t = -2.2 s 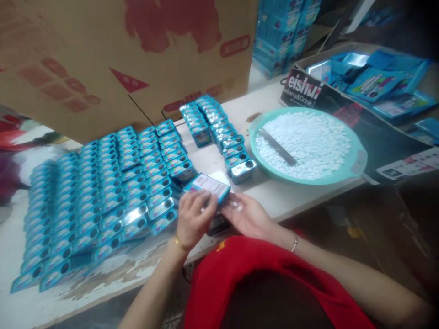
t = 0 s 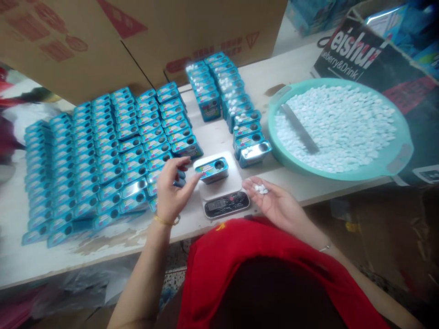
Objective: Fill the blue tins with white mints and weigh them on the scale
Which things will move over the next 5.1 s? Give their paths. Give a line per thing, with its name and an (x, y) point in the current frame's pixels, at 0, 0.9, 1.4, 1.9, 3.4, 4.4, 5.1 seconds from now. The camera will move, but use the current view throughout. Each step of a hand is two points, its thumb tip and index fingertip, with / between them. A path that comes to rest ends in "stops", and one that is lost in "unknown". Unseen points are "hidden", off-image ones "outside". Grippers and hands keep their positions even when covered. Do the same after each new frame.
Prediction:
handful of white mints: (261, 189) (242, 184) (254, 192) hidden hidden (263, 207) (278, 200)
left hand: (202, 175)/(193, 161) (214, 184)/(214, 172) (222, 184)/(218, 166) (274, 211)/(270, 212) (272, 215)/(270, 213) (234, 178)/(238, 172) (282, 241)/(278, 237)
right hand: (260, 184)/(254, 179) (243, 177)/(239, 172) (255, 185)/(248, 181) (268, 199)/(258, 194) (264, 201)/(257, 198) (259, 198)/(252, 195) (273, 192)/(269, 186)

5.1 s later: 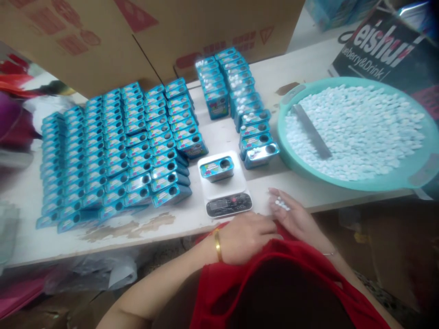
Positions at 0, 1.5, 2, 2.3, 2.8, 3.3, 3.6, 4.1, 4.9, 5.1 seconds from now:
blue mint tin: (217, 168) (166, 55) (170, 71) (172, 80) stops
blue mint tin: (219, 105) (219, 105) (219, 105) (214, 102) (221, 161) (218, 168) (218, 168) (218, 168) (217, 167) (214, 163)
handful of white mints: (282, 204) hidden hidden hidden (282, 203) (278, 213) (280, 224) (268, 211) (248, 191) (247, 189)
left hand: (283, 248)/(279, 243) (169, 57)/(165, 50) (188, 69)/(188, 65) (219, 101)/(218, 98) (219, 160)/(218, 156) (276, 225)/(277, 217) (277, 227)/(278, 221) (272, 222)/(270, 222) (221, 183)/(229, 175) (219, 182)/(228, 176)

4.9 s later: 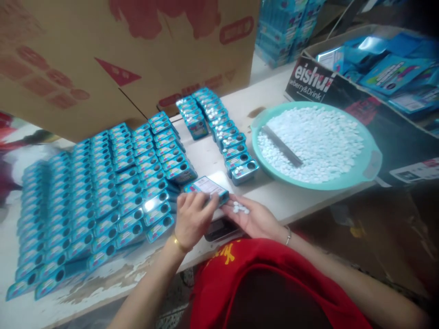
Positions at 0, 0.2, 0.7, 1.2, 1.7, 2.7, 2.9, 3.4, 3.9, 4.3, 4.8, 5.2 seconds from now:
blue mint tin: (207, 190) (204, 187) (209, 190) (211, 190) (209, 190) (210, 187) (199, 156) (188, 141) stops
blue mint tin: (198, 127) (198, 127) (198, 127) (198, 127) (198, 127) (198, 127) (198, 127) (198, 127) (193, 117) (204, 174) (207, 195) (207, 195)
handful of white mints: (239, 208) (237, 208) hidden hidden hidden (235, 202) (240, 202) (250, 205) (255, 204) (257, 212) (261, 217) (262, 216)
left hand: (213, 205)/(219, 197) (211, 205)/(218, 198) (217, 205)/(223, 198) (218, 206)/(225, 199) (217, 205)/(221, 197) (209, 193)/(209, 182) (200, 162)/(195, 151) (190, 136)/(185, 129) (196, 115)/(195, 115) (205, 174)/(201, 173) (187, 172)/(183, 170) (178, 191)/(176, 187)
right hand: (234, 197)/(227, 193) (231, 197)/(225, 193) (228, 200)/(225, 198) (226, 200)/(228, 203) (223, 200)/(223, 201) (232, 198)/(228, 196) (235, 195)/(232, 195) (244, 197)/(241, 198) (250, 195)/(247, 197) (250, 204)/(248, 204) (256, 209)/(251, 207) (258, 210)/(251, 205)

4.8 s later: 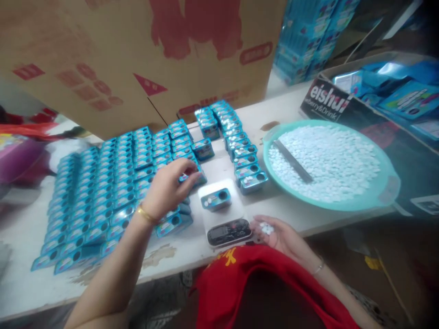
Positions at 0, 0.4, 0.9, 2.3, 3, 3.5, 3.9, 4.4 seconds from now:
handful of white mints: (267, 228) (268, 228) (257, 224) hidden hidden hidden hidden hidden
left hand: (202, 176)/(198, 174) (191, 193)/(190, 189) (218, 214)/(211, 188) (190, 204)/(190, 198) (191, 206)/(192, 201) (192, 206)/(194, 201) (201, 216)/(203, 205) (199, 218)/(200, 203)
right hand: (262, 220)/(257, 217) (264, 221)/(257, 216) (254, 215)/(247, 211) (249, 207)/(246, 203) (226, 187)/(218, 182) (247, 196)/(244, 200) (221, 188)/(221, 188) (263, 205)/(259, 211)

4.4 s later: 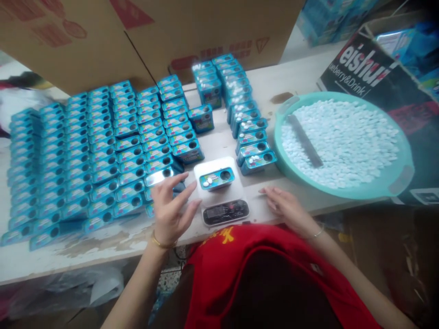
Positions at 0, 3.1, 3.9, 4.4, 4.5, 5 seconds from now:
blue mint tin: (211, 95) (218, 155) (219, 173) stops
left hand: (196, 199)/(199, 184) (220, 148)/(220, 149) (277, 227)/(273, 221) (268, 225)/(272, 221) (262, 222)/(267, 220) (210, 183)/(213, 170)
right hand: (266, 188)/(260, 193) (259, 193)/(254, 194) (271, 213)/(266, 214) (274, 204)/(254, 205) (274, 201)/(250, 200) (312, 172)/(301, 161)

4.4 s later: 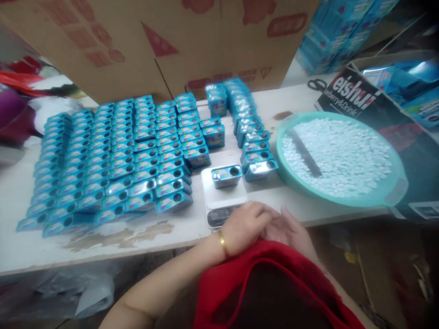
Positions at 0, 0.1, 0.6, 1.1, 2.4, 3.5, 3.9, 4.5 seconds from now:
left hand: (271, 225)/(275, 223) (266, 220)/(270, 220) (218, 182)/(222, 169) (236, 185)/(239, 170) (210, 205)/(213, 196) (201, 203)/(206, 198) (214, 195)/(210, 177) (222, 191)/(234, 184)
right hand: (277, 205)/(258, 205) (276, 201)/(255, 200) (310, 173)/(301, 165) unknown

